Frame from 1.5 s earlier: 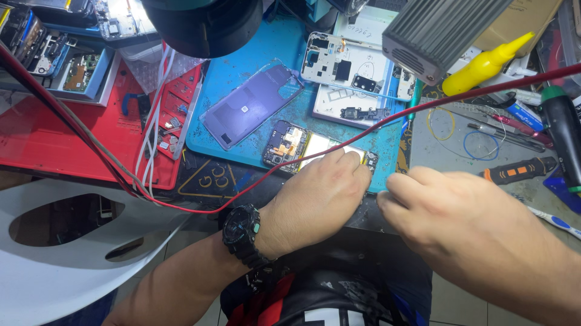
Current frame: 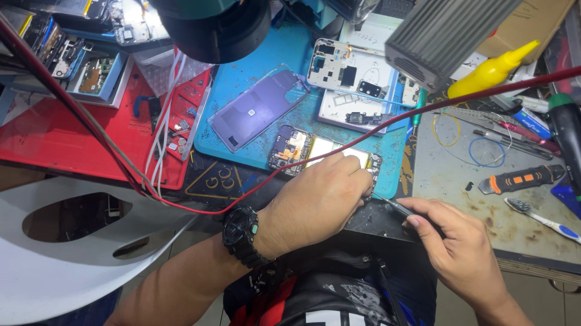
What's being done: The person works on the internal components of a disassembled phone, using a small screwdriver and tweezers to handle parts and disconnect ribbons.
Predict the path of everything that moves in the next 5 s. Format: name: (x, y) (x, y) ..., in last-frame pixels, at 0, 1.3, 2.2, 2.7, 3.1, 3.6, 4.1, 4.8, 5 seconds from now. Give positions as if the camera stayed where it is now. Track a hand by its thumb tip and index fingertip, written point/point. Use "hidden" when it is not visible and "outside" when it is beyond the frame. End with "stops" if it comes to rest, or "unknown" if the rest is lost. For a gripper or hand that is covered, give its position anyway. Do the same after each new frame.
small dark precision screwdriver: (399, 208) (392, 198) (455, 177) (463, 173) stops
small phone charging-port circuit board: hidden hidden (385, 186) (383, 223) (367, 229) (373, 232) (378, 232) (376, 227) (375, 226)
left hand: (360, 203)/(362, 192) (367, 205)/(364, 187) (371, 214)/(369, 216) (364, 237)/(353, 233) (361, 234)/(353, 218) (364, 233)/(358, 226) (364, 230)/(361, 219) stops
right hand: (412, 216)/(403, 201) (411, 215)/(404, 197) (455, 184)/(460, 175) (398, 227)/(403, 202) (390, 238)/(393, 227) (385, 239)/(388, 229) (390, 242)/(394, 226) (381, 237)/(390, 225) (379, 237)/(387, 226)

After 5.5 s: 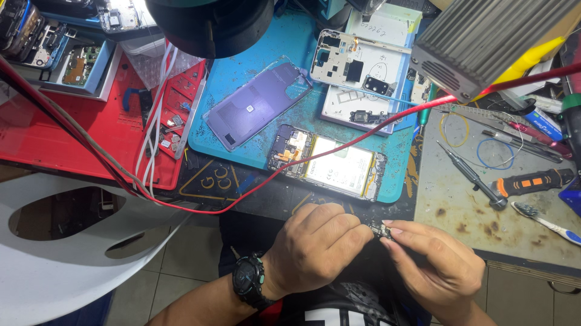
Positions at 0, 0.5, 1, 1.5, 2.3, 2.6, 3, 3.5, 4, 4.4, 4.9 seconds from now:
small phone charging-port circuit board: (381, 231) (380, 224) (384, 223) (381, 237) (373, 243) (371, 245) (371, 244) (371, 244) (371, 245) (366, 246) (357, 243)
left hand: (361, 238)/(368, 228) (353, 235)/(359, 225) (344, 178)/(349, 168) (367, 249)/(364, 229) (362, 246)/(355, 238) (362, 248)/(355, 240) (362, 248)/(356, 239) (360, 247)/(355, 237) (361, 246)/(353, 238) (355, 260)/(347, 240) (303, 259)/(293, 235)
right hand: (388, 238)/(398, 230) (399, 234)/(408, 227) (400, 231)/(405, 224) (393, 244)/(402, 234) (378, 250)/(388, 239) (376, 251)/(387, 239) (375, 251)/(386, 239) (375, 252)/(387, 239) (376, 251)/(386, 240) (373, 249)/(382, 242) (372, 248)/(381, 243)

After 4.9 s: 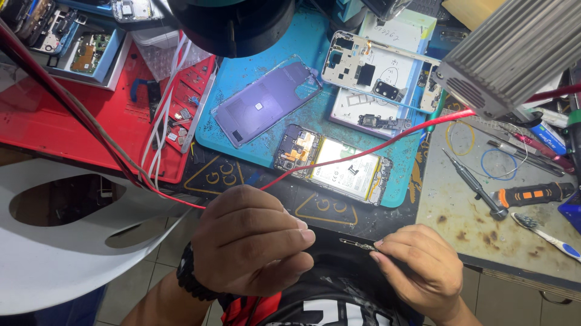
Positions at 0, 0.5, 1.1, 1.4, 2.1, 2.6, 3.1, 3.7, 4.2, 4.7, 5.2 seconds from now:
small phone charging-port circuit board: (360, 245) (360, 239) (364, 238) (365, 239) (368, 238) (369, 236) (375, 232) (372, 222) (371, 221) (369, 221) (369, 226)
long metal tweezers: hidden hidden hidden hidden hidden hidden hidden (544, 150) (534, 143) (515, 138) (484, 197)
left hand: (312, 259)/(304, 236) (326, 246)/(333, 242) (220, 37)/outside (237, 92)/(182, 32) (357, 247)/(353, 233) (358, 242)/(350, 233) (359, 238)/(356, 229) (356, 227)/(353, 222) stops
right hand: (374, 250)/(383, 246) (375, 244)/(383, 237) (376, 244)/(384, 238) (378, 243)/(386, 237) (379, 245)/(385, 236) (379, 241)/(385, 233) (384, 242)/(393, 230) (525, 162)/(530, 158) (499, 146)/(505, 141) (494, 143)/(501, 133) unknown

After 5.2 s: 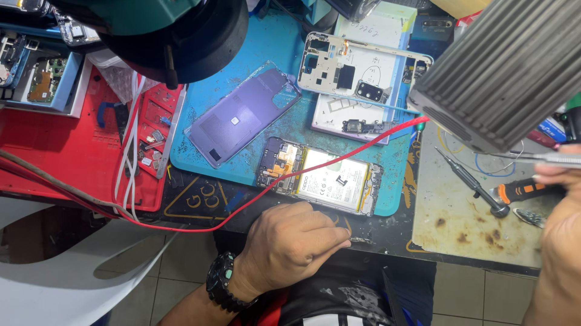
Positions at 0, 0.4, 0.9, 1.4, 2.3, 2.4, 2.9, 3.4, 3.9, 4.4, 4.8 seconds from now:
long metal tweezers: (482, 210) (453, 280) (417, 281) (395, 288) (434, 274) (436, 274) (401, 291) (429, 272) (430, 276) (434, 279) (414, 287)

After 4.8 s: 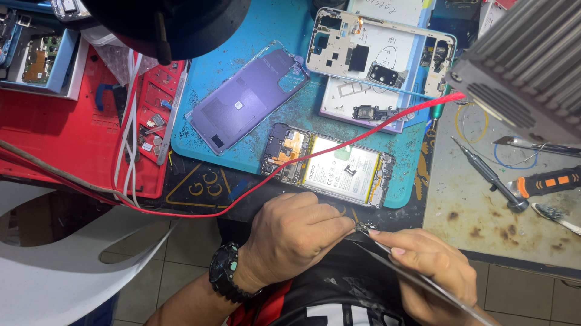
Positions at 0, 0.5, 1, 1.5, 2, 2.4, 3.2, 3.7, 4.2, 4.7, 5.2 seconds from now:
long metal tweezers: (427, 283) (441, 277) (442, 278) (445, 277) (430, 283) (436, 283) (433, 282) (439, 281) (431, 280) (411, 284) (435, 270)
right hand: (392, 249)/(401, 247) (395, 248)/(404, 246) (399, 250)/(411, 247) (403, 252)/(414, 247) (390, 250)/(401, 247) (395, 253)/(405, 247) (392, 254)/(407, 250) (397, 255)/(411, 247) (391, 249)/(406, 246) (381, 249)/(394, 248) (392, 246)/(401, 241)

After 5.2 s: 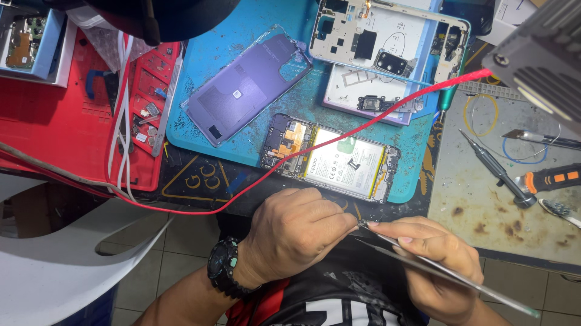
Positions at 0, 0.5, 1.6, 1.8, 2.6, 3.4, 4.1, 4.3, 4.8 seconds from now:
long metal tweezers: (441, 270) (442, 270) (447, 271) (449, 268) (434, 277) (444, 277) (413, 280) (413, 282) (407, 285)
right hand: (396, 244)/(407, 239) (399, 242)/(409, 240) (403, 245)/(413, 242) (406, 243)/(417, 241) (390, 240)/(401, 239) (400, 246)/(413, 241) (389, 249)/(403, 248) (390, 252)/(404, 251) (387, 251)/(396, 251)

